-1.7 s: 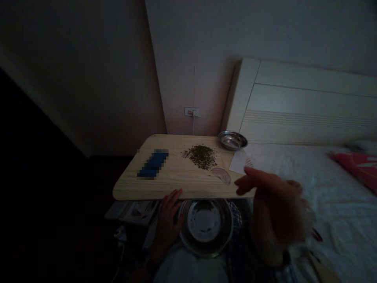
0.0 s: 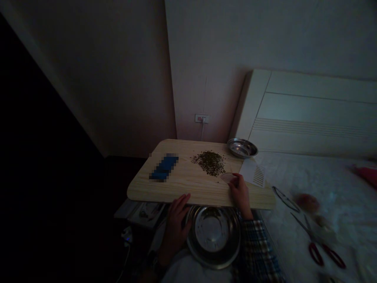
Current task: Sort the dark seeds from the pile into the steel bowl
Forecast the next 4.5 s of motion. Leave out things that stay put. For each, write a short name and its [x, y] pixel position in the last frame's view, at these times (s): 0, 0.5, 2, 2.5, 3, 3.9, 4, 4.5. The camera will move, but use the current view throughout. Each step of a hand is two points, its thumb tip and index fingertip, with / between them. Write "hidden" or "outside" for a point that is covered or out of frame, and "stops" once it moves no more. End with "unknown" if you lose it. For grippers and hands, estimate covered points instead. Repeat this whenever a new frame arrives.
clear plastic protractor: [228, 178] [225, 178] [218, 184] [217, 188] [216, 193] [217, 189] stops
right hand: [232, 184]/[233, 175] [230, 184]/[228, 174] [225, 189]/[221, 180] [224, 190]/[219, 182] [221, 194]/[216, 186] [223, 192]/[219, 184] stops

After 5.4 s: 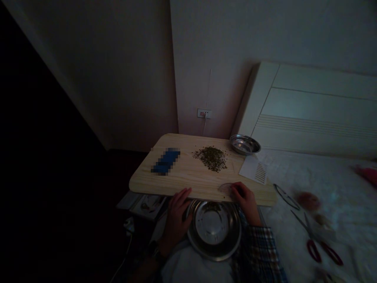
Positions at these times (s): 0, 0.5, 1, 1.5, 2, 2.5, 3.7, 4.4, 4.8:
clear plastic protractor: [226, 189] [216, 185] hidden hidden hidden hidden [186, 183] [189, 185] [215, 175]
smartphone with blue screen: [166, 161] [166, 161] [166, 161] [175, 166] [176, 168] hidden [174, 168] stops
right hand: [232, 188]/[230, 188] [222, 184]/[220, 185] [183, 162]/[173, 155] [194, 169]/[185, 161] [196, 165]/[186, 159] unknown

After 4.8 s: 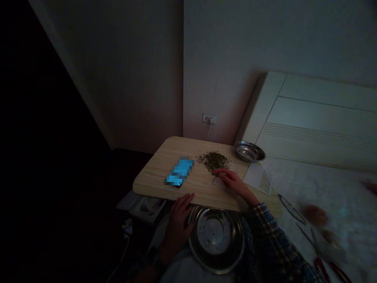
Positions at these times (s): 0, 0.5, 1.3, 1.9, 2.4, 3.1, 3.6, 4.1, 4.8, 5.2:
clear plastic protractor: [219, 182] [200, 184] [235, 179] [238, 180] [240, 179] [237, 176] [234, 176] [238, 175] [236, 175] [235, 176]
right hand: [221, 175]/[215, 173] [202, 179]/[197, 178] [237, 174]/[234, 172] [243, 179]/[240, 175] [244, 179]/[242, 173] [241, 181]/[241, 171] [240, 181]/[239, 171] [243, 180]/[242, 174] [242, 180]/[240, 176] [241, 180]/[239, 177]

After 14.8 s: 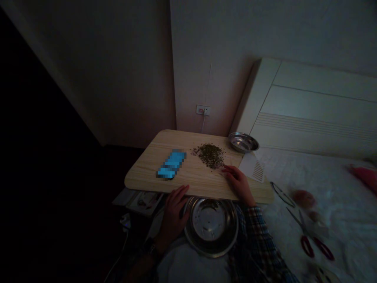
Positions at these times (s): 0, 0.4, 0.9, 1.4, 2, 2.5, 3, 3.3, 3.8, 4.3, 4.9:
clear plastic protractor: [220, 170] [220, 170] [219, 171] [216, 173] [215, 177] [214, 180] [213, 183] [214, 185] [218, 178] [231, 168] [231, 168]
right hand: [228, 173]/[225, 167] [228, 174]/[224, 167] [227, 174]/[223, 169] [226, 175]/[223, 171] [225, 176]/[222, 175] [225, 177]/[220, 174] [224, 178]/[220, 177] [223, 180]/[219, 179] [226, 176]/[223, 173] [237, 171]/[236, 166] [239, 173]/[236, 167]

